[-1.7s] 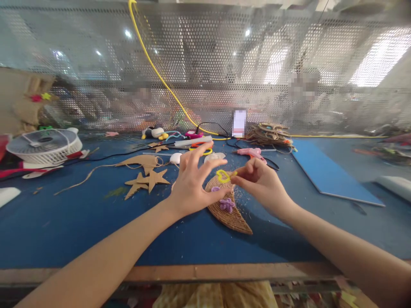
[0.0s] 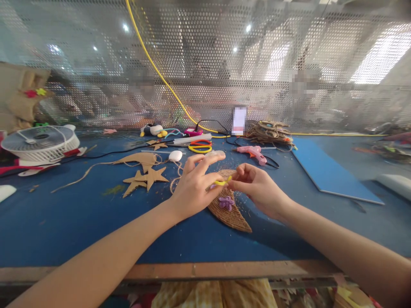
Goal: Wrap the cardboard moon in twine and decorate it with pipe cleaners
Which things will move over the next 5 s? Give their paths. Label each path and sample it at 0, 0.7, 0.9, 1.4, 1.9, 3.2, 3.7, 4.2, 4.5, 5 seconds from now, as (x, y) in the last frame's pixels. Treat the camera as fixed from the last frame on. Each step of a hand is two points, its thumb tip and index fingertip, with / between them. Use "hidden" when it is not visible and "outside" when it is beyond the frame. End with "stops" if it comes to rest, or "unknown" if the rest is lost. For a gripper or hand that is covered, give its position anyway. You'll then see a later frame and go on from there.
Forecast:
yellow pipe cleaner heart: (222, 182) (222, 183) (219, 177) (223, 183) (217, 180) (215, 183) (217, 179) (216, 180) (215, 178) (209, 176)
left hand: (224, 182)/(222, 183) (223, 185)/(224, 183) (224, 179)/(220, 186) (227, 192)/(231, 173) (227, 184)/(226, 192) (234, 189)/(227, 187) (227, 184)/(224, 187) (223, 181)/(224, 181) (222, 180)/(222, 181) (215, 177)/(215, 179)
right hand: (227, 182)/(243, 177) (228, 184)/(242, 177) (228, 183)/(244, 179) (230, 180)/(243, 176) (235, 195)/(231, 202) (234, 191)/(230, 197) (232, 186)/(236, 180) (233, 181)/(240, 178) (231, 183)/(235, 178) (227, 178)/(227, 175)

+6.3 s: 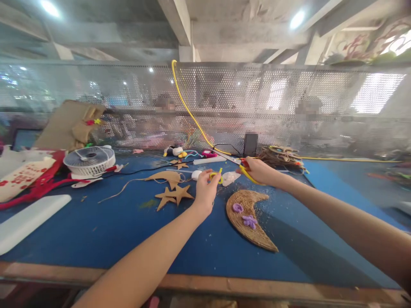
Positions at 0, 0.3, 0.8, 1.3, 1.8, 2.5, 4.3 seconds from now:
yellow pipe cleaner heart: (216, 176) (225, 177) (230, 182) (229, 181) (210, 177) (217, 184) (217, 182)
red and yellow handled scissors: (240, 163) (257, 185) (256, 190) (255, 191) (258, 174) (226, 163) (224, 161)
left hand: (219, 174)/(219, 180) (225, 177)/(228, 178) (232, 181)/(235, 182) (232, 181)/(233, 182) (211, 173)/(211, 180) (220, 180)/(221, 183) (220, 179)/(221, 183)
right hand: (237, 170)/(244, 168) (252, 193)/(260, 190) (250, 196)/(259, 196) (247, 196)/(260, 198) (260, 181)/(262, 179) (218, 156)/(218, 154) (228, 164)/(230, 160)

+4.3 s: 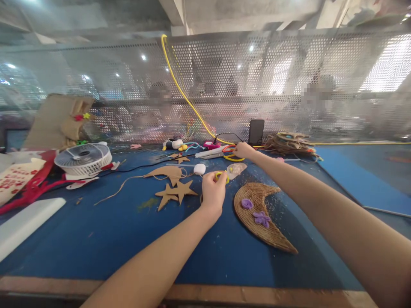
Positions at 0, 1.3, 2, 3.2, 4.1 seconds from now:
yellow pipe cleaner heart: (222, 176) (216, 176) (219, 176) (258, 187) (260, 181)
left hand: (226, 173)/(227, 178) (219, 173)/(220, 173) (223, 172)/(224, 174) (251, 184)/(252, 188) (258, 192)/(256, 193)

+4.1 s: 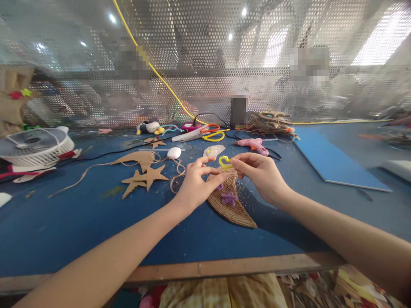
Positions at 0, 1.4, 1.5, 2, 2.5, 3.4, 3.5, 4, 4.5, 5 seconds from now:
yellow pipe cleaner heart: (225, 163) (220, 165) (220, 165) (213, 162) (216, 167) (216, 169) (216, 169) (217, 169) (214, 167) (214, 167)
pink hot glue gun: (253, 144) (253, 143) (253, 143) (264, 126) (242, 140) (239, 142) (239, 142) (240, 141) (237, 145) (237, 145)
left hand: (224, 174)/(223, 176) (215, 168)/(216, 170) (215, 168)/(216, 169) (210, 162)/(210, 163) (210, 166)/(211, 167) (211, 167)/(212, 168) (211, 167)/(212, 169) (211, 167)/(211, 168) (208, 165)/(208, 166) (207, 165)/(208, 166)
right hand: (231, 161)/(232, 164) (256, 150)/(259, 154) (260, 149)/(260, 154) (259, 134)/(265, 143) (245, 152)/(249, 146) (245, 152)/(248, 151) (245, 151)/(247, 151) (246, 151)/(248, 143) (242, 156)/(246, 150) (243, 154)/(245, 149)

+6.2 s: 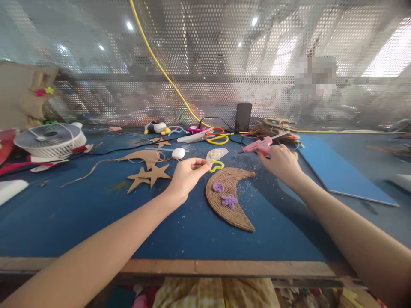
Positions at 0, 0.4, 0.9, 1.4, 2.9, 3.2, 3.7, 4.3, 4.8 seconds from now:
yellow pipe cleaner heart: (216, 165) (224, 168) (225, 165) (226, 175) (227, 175) (216, 169) stops
twine-wrapped moon with purple decorations: (222, 198) (222, 198) (222, 198) (222, 198) (222, 198) (222, 198) (222, 198) (215, 188) (214, 188)
pink hot glue gun: (260, 146) (263, 156) stops
left hand: (212, 165)/(210, 165) (218, 168)/(214, 166) (212, 160)/(213, 165) (216, 173)/(220, 172) (215, 178)/(223, 173) (214, 173)/(217, 169) (206, 172)/(209, 179) (201, 167)/(203, 179) (199, 161)/(204, 160)
right hand: (260, 154)/(267, 156) (238, 172)/(230, 171) (236, 167)/(234, 167) (236, 171)/(239, 176) (227, 177)/(224, 173) (238, 165)/(239, 168) (244, 185)/(253, 190) (230, 172)/(230, 178) (243, 157)/(243, 166)

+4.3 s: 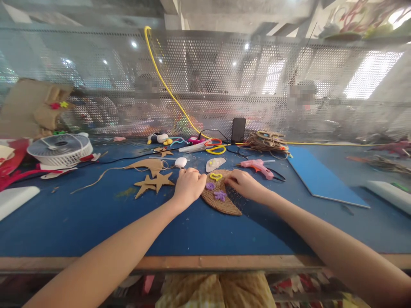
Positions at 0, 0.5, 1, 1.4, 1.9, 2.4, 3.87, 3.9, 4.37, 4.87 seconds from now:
yellow pipe cleaner heart: (216, 176) (216, 176) (216, 176) (216, 176) (216, 176) (216, 176) (239, 147) (238, 147) (226, 148) (194, 161)
twine-wrapped moon with purple decorations: (215, 193) (214, 194) (214, 194) (214, 194) (214, 194) hidden (245, 150) (245, 150) (233, 152) (200, 170)
loose length of twine: (109, 170) (109, 170) (109, 170) (111, 169) (131, 175) (131, 175) (128, 173) stops
left hand: (202, 175)/(204, 185) (201, 169)/(206, 169) (171, 169)/(169, 167) (174, 163)/(173, 166) (176, 150)/(176, 156) (170, 157)/(167, 147) (184, 171)/(176, 172) (184, 171)/(175, 173) (185, 178)/(175, 179) (183, 166)/(178, 161)
right hand: (228, 179)/(228, 185) (239, 166)/(239, 174) (242, 164)/(241, 167) (238, 160)/(238, 168) (217, 156)/(209, 156) unknown

